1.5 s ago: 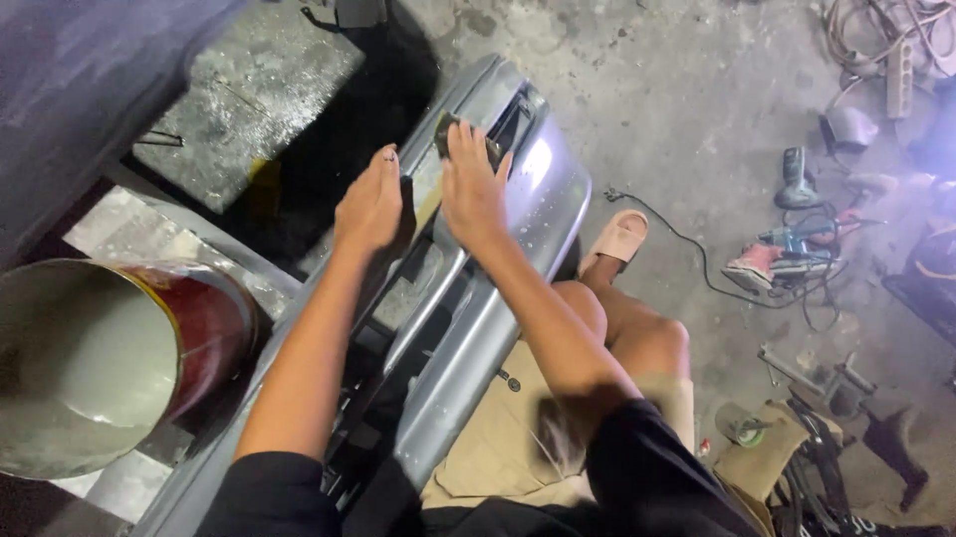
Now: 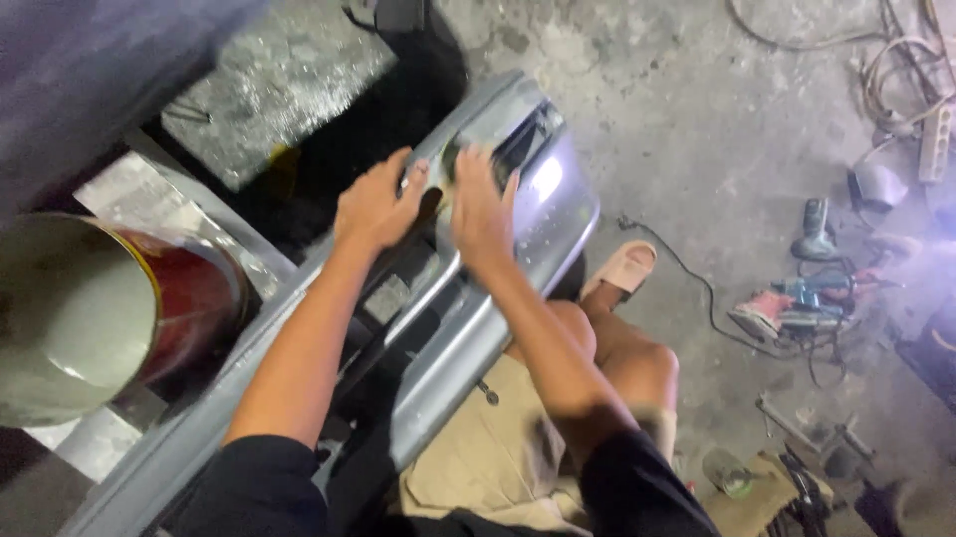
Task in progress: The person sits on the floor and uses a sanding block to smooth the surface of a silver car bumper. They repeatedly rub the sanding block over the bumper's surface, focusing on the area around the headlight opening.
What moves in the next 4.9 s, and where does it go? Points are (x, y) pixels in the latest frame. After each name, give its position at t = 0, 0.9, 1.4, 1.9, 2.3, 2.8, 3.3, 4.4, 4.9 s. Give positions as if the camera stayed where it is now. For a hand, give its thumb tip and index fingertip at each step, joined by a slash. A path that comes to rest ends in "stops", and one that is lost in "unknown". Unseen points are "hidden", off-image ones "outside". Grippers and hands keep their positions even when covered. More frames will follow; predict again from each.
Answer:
dark sanding block: (472, 164) (478, 166) (463, 191) (452, 193) (468, 178) (497, 164) (460, 192) (462, 212) (460, 189)
left hand: (423, 171)/(411, 158) (423, 168)/(406, 156) (421, 168)/(401, 157) (418, 168)/(398, 156) (420, 170)/(400, 158) (420, 164)/(402, 157) (412, 158)/(402, 157) stops
right hand: (456, 197)/(458, 159) (463, 200)/(459, 163) (461, 208)/(453, 170) (455, 212)/(443, 178) (459, 206)/(456, 169) (474, 178)/(472, 143) (455, 214)/(441, 177) (454, 232)/(456, 193) (455, 217)/(457, 179)

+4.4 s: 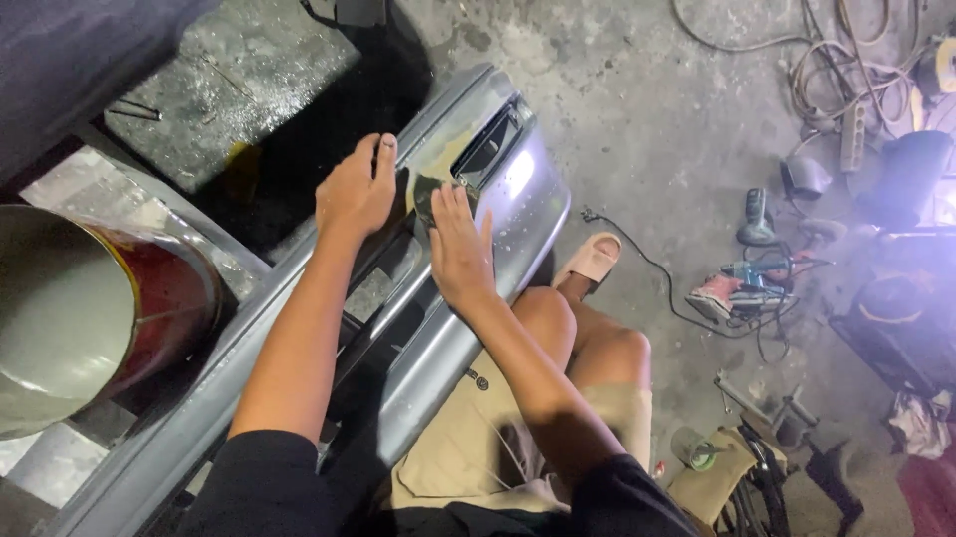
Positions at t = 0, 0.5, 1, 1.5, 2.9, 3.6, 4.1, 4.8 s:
dark sanding block: (441, 200) (438, 178) (449, 166) (456, 197) (456, 204) (445, 168) (458, 201) (478, 154)
left hand: (389, 136)/(379, 138) (392, 138)/(379, 141) (393, 138)/(378, 140) (397, 142)/(379, 143) (395, 141)/(378, 141) (410, 156)/(378, 142) stops
right hand: (433, 220)/(434, 182) (433, 206)/(434, 168) (440, 201)/(442, 163) (444, 217)/(445, 178) (450, 224)/(444, 181) (445, 202)/(438, 162) (454, 225)/(442, 186) (462, 165)/(464, 131)

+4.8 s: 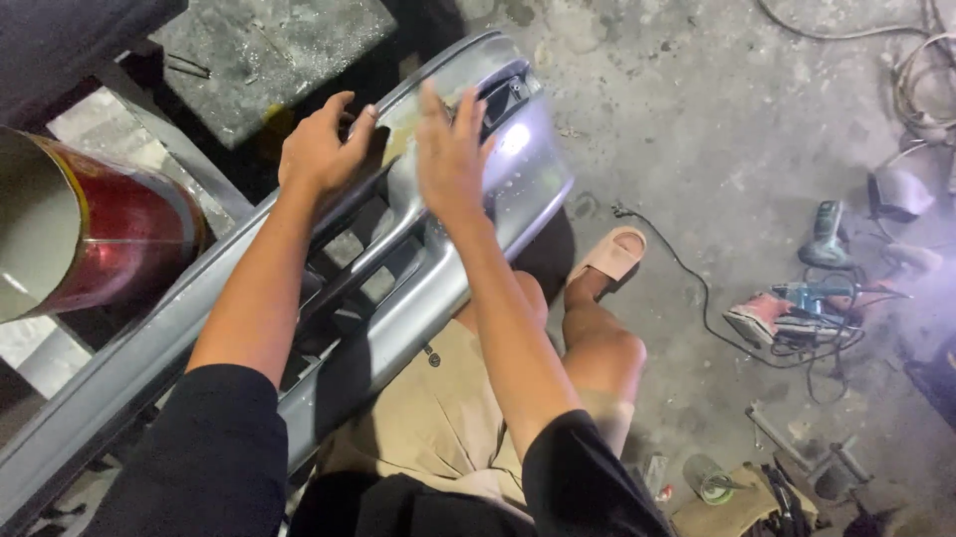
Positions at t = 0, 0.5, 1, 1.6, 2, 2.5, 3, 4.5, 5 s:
dark sanding block: (453, 119) (529, 194) (511, 200) (496, 209) (499, 213) (493, 197) (430, 175) (429, 168) (416, 128)
silver car bumper: (341, 283) (351, 269) (349, 274) (350, 283) (343, 284) (322, 294) (316, 298) (323, 291) (328, 288)
left hand: (370, 113)/(351, 96) (422, 149)/(367, 98) (405, 117)/(366, 105) (417, 135)/(365, 100) (419, 138)/(366, 101) (389, 196)/(363, 96) (384, 163)/(366, 97) (375, 134)/(362, 101) (369, 128)/(367, 101)
right hand: (431, 129)/(441, 94) (555, 201)/(536, 181) (540, 205)/(521, 188) (513, 207)/(525, 210) (513, 208)/(509, 193) (492, 210)/(491, 215) (422, 198)/(427, 162) (415, 182)/(407, 148) (399, 153)/(403, 116)

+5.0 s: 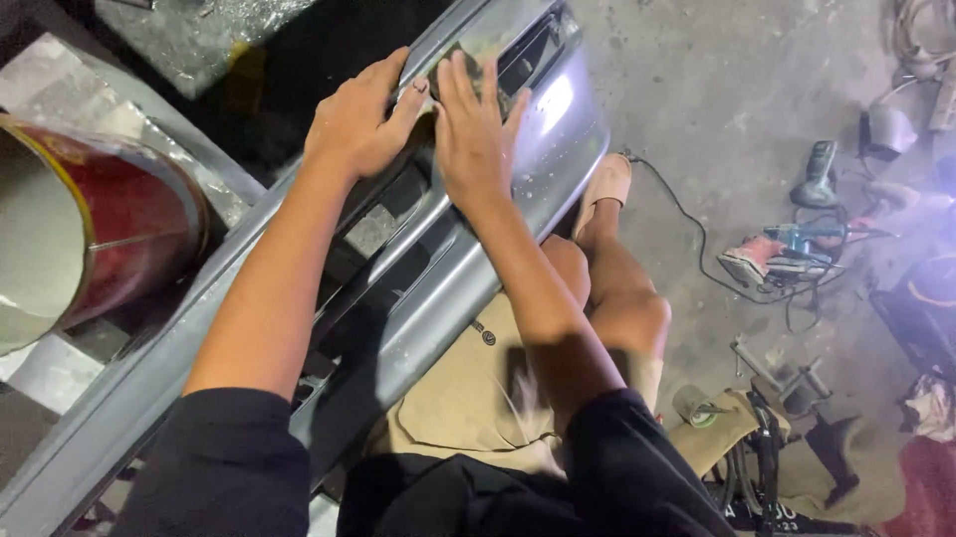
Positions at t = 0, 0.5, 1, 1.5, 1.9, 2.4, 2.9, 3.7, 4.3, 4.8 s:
dark sanding block: (459, 81) (476, 127) (468, 109) (471, 115) (469, 102) (459, 79) (473, 114) (472, 123) (457, 72) (470, 74)
right hand: (440, 112)/(443, 65) (452, 139)/(455, 95) (448, 131)/(452, 87) (443, 140)/(440, 97) (444, 123)/(446, 80) (439, 108)/(443, 63) (451, 137)/(453, 96) (454, 139)/(452, 96) (444, 103)/(444, 58) (449, 113)/(446, 66)

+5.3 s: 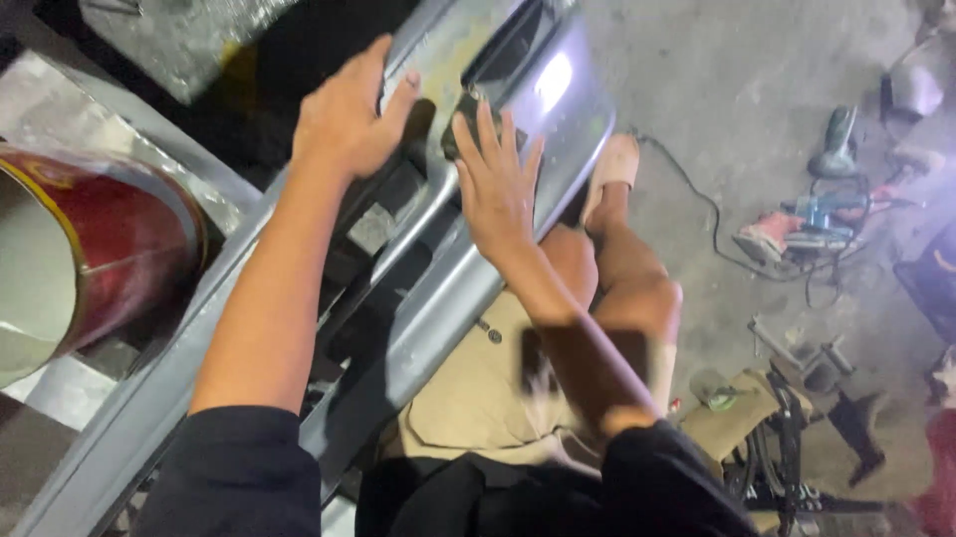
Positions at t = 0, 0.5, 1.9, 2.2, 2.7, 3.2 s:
dark sanding block: (481, 131) (470, 85) (466, 53) (467, 42) (451, 83) (445, 64)
silver car bumper: (370, 276) (371, 268) (336, 300) stops
left hand: (411, 68)/(385, 27) (409, 67)/(384, 26) (33, 171)/(34, 160) (78, 201)/(71, 215) outside/(238, 50) outside/(453, 4)
right hand: (461, 142)/(453, 93) (451, 114)/(442, 72) (458, 84)/(455, 37) (458, 67)/(452, 23) (440, 105)/(434, 56) (437, 93)/(429, 47)

